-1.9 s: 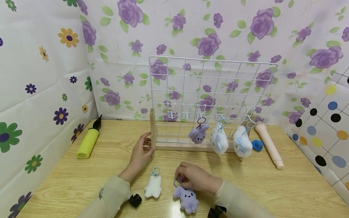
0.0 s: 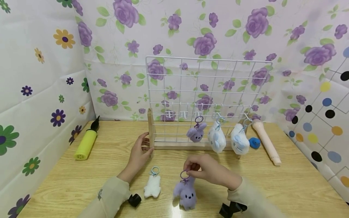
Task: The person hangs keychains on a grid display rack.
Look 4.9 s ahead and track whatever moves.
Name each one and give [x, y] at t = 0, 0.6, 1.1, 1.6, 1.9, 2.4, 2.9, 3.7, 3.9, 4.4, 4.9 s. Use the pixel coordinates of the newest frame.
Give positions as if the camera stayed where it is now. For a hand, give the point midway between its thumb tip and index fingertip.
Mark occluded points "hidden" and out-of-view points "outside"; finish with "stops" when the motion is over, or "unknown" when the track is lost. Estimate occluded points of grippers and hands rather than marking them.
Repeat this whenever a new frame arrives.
purple plush bunny keychain: [187, 196] [182, 168] [179, 152] [182, 139] [182, 135] stops
right hand: [183, 170] [182, 148] [180, 132] [184, 120] [184, 118] [184, 119] [184, 118] [189, 110] [192, 108] [190, 122] [180, 140]

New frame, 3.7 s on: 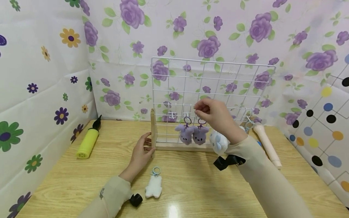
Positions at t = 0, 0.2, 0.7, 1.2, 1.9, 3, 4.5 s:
right hand: [192, 111] [196, 109] [194, 123] [184, 140] [169, 155] [159, 166] [155, 170]

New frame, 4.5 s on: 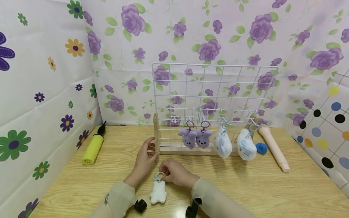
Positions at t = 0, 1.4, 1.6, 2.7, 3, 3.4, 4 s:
small white plush keychain: [159, 192] [169, 180] [175, 172] [175, 149] [178, 142] [177, 138] [177, 137]
right hand: [159, 174] [169, 163] [170, 159] [175, 130] [177, 125] [177, 121] [175, 121]

